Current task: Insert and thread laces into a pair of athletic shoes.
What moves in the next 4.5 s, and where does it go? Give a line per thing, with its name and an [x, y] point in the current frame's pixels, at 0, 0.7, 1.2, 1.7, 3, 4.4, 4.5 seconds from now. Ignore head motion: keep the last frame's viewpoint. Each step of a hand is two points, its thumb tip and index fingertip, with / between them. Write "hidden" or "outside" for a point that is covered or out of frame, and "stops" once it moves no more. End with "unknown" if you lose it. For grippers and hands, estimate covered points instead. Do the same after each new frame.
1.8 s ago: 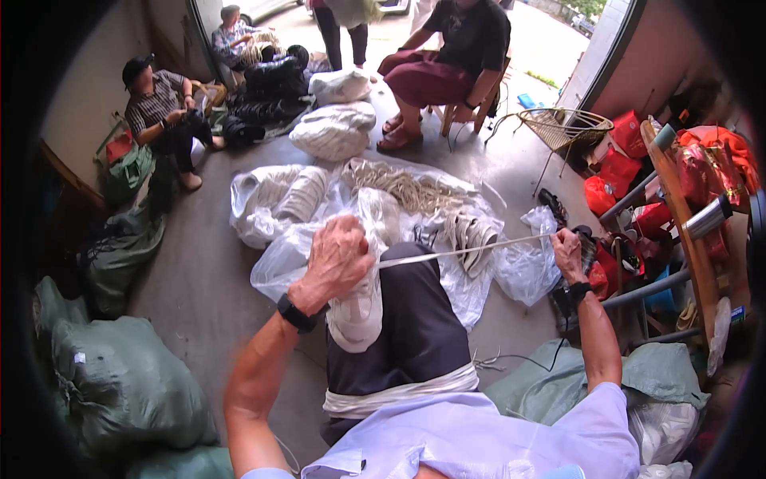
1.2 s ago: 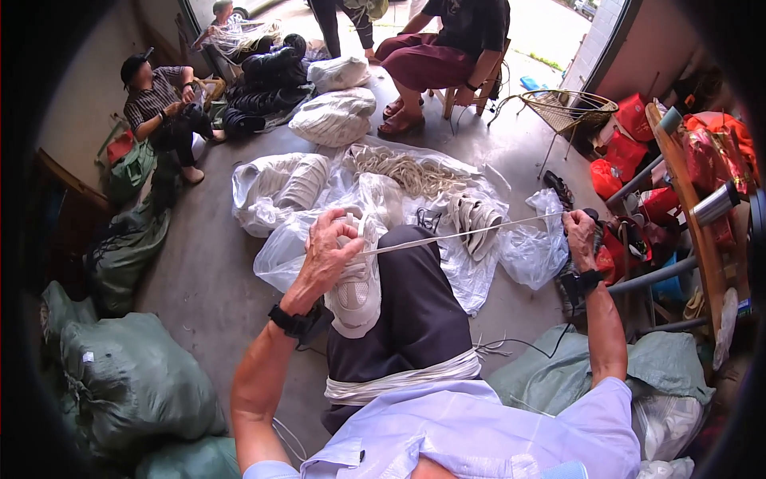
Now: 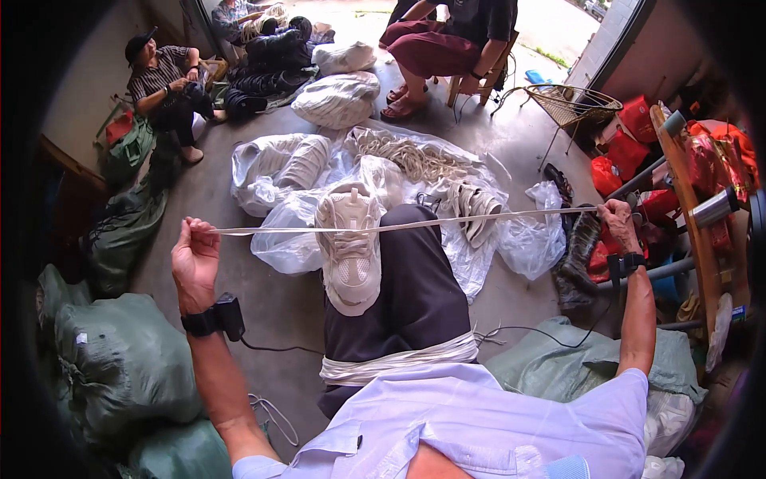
white flat shoelace: [365, 230] [353, 235] [335, 239] [332, 242] [341, 236] [350, 242] [350, 243]
left hand: [182, 222]/[189, 221] [128, 279]/[132, 270] [120, 299]/[121, 288] [180, 271]/[183, 278] [295, 235]/[300, 231] [326, 230]/[317, 237] [327, 229]/[318, 237]
right hand: [599, 205]/[603, 214] [567, 159]/[566, 159] [410, 204]/[411, 204] [378, 228]/[379, 224] [369, 234]/[375, 228] stops

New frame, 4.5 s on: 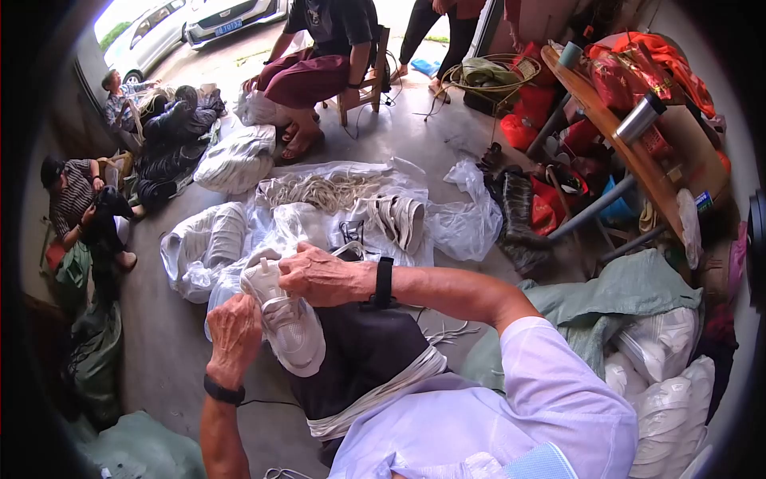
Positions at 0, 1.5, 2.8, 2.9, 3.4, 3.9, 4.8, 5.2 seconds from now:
left hand: [255, 305]/[250, 314] [267, 309]/[263, 308] [265, 279]/[263, 282] [265, 281]/[262, 283] [268, 305]/[263, 303] [254, 279]/[259, 283] [258, 270]/[264, 279] [255, 271]/[263, 280]
right hand: [297, 294]/[297, 291] [301, 296]/[301, 290] [276, 289]/[282, 280] [275, 291]/[280, 283] [262, 270]/[266, 271] [256, 265]/[260, 267] [306, 293]/[299, 289] [306, 291]/[304, 289]

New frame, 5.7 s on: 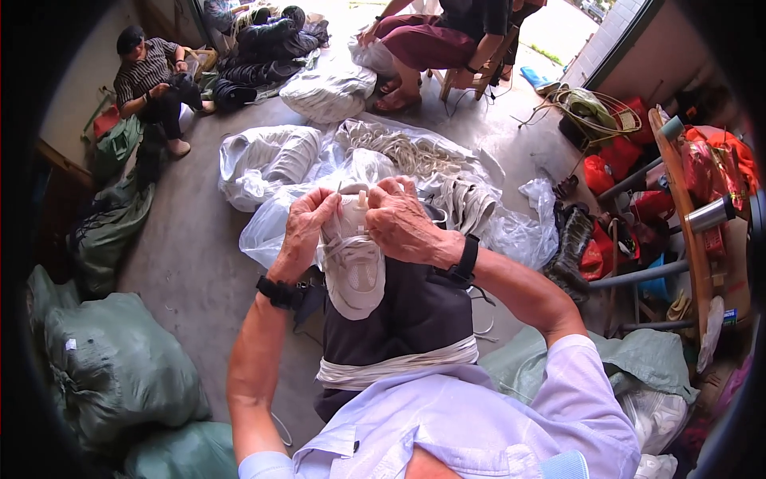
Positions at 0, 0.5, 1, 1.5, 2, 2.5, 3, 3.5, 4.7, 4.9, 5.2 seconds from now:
white flat shoelace: [352, 243] [346, 246] [349, 243] [360, 243] [356, 242] [360, 243] [359, 242] [360, 240] [353, 240] [351, 231] [364, 220]
left hand: [336, 195]/[340, 207] [337, 195]/[343, 204] [337, 195]/[343, 204] [347, 222]/[350, 215] [335, 234]/[335, 229] [339, 231]/[339, 227] [336, 230]/[344, 222] [339, 226]/[344, 222] [336, 224]/[334, 220] [330, 225]/[329, 221] [326, 225]/[326, 221]
right hand: [374, 228]/[375, 226] [362, 232]/[350, 216] [323, 176]/[325, 181] [313, 188]/[318, 181] [373, 228]/[375, 223] [373, 231]/[374, 227] [373, 227]/[374, 223] [376, 227]/[376, 224] [358, 231]/[361, 222] [375, 222]/[378, 213] [497, 172]/[503, 172]

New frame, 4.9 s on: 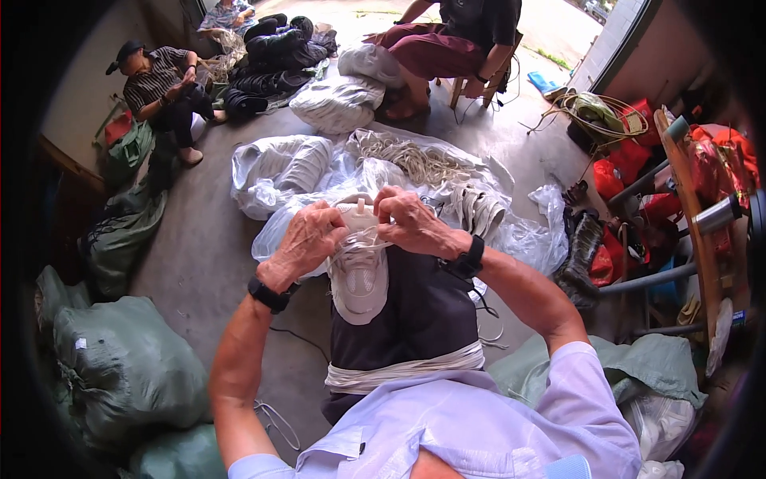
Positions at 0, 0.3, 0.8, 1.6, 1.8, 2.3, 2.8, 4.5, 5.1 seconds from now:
white flat shoelace: [359, 239] [372, 229] [384, 226] [363, 238] [359, 238] [365, 236] [363, 239] [326, 237] [375, 237]
left hand: [339, 234]/[338, 229] [335, 234]/[335, 230] [340, 238]/[335, 219] [322, 238]/[331, 244] [320, 239]/[333, 242] [333, 233]/[335, 234] [341, 227]/[342, 219] [148, 251]/[147, 253] [353, 232]/[352, 224]
right hand: [383, 231]/[386, 222] [503, 179]/[508, 180] [561, 186]/[567, 189] [399, 226]/[399, 213] [388, 230]/[393, 223] [412, 230]/[415, 219] [387, 243]/[394, 237] [387, 234]/[386, 219] [422, 245]/[420, 242]

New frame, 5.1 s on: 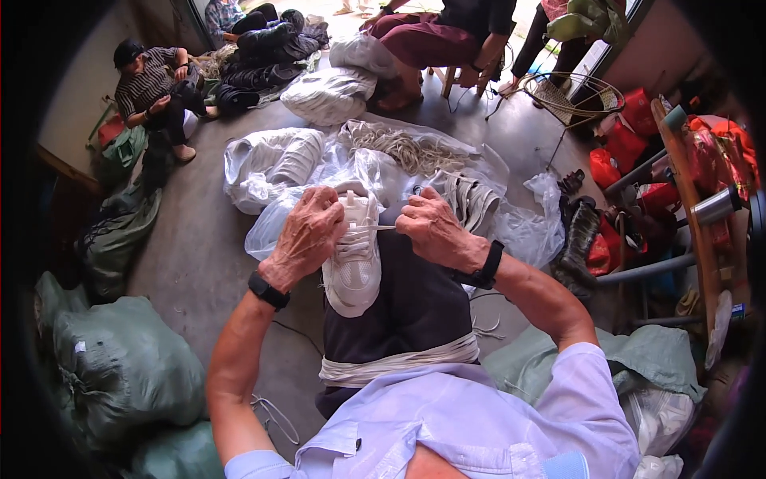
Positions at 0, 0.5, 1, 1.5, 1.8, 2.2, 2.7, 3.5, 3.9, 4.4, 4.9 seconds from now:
white flat shoelace: [365, 229] [364, 227] [365, 227] [372, 225] [372, 224] [369, 227] [361, 231] [348, 230] [336, 231] stops
left hand: [343, 224]/[341, 216] [332, 226]/[326, 224] [324, 233]/[316, 228] [308, 230]/[323, 250] [313, 234]/[324, 237] [266, 239]/[271, 238] [205, 280]/[209, 275] [187, 311]/[188, 305] [179, 320]/[178, 313] [181, 300]/[183, 293] [224, 256]/[227, 248]
right hand: [413, 236]/[411, 233] [412, 230]/[410, 232] [442, 218]/[441, 219] [492, 210]/[495, 214] [507, 213]/[503, 210] [532, 209]/[532, 204] [550, 232]/[552, 227] [538, 218]/[534, 216] [459, 205]/[454, 202] [406, 209]/[403, 205] [385, 216]/[388, 212]

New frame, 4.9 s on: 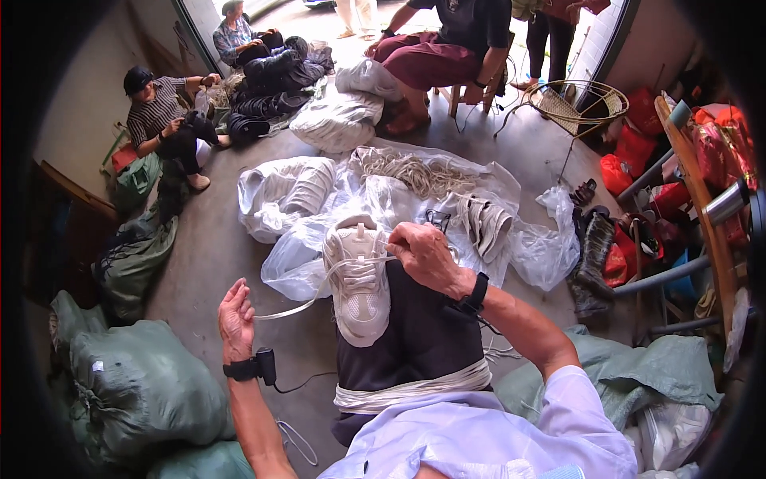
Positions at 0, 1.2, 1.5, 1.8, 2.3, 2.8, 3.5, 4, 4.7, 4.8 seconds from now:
white flat shoelace: [349, 262] [347, 264] [358, 269] [360, 270] [360, 272] stops
left hand: [239, 287]/[242, 280] [312, 269]/[316, 272] [336, 263]/[335, 265] [341, 260]/[335, 258] [335, 267]/[336, 256] [347, 266]/[348, 262] [358, 254]/[353, 255] stops
right hand: [393, 248]/[395, 244] [386, 261]/[389, 255] [384, 261]/[389, 255] [384, 261]/[388, 255] [391, 264]/[376, 246] [395, 263]/[398, 257] [380, 261]/[384, 258] [373, 252]/[379, 251] stops

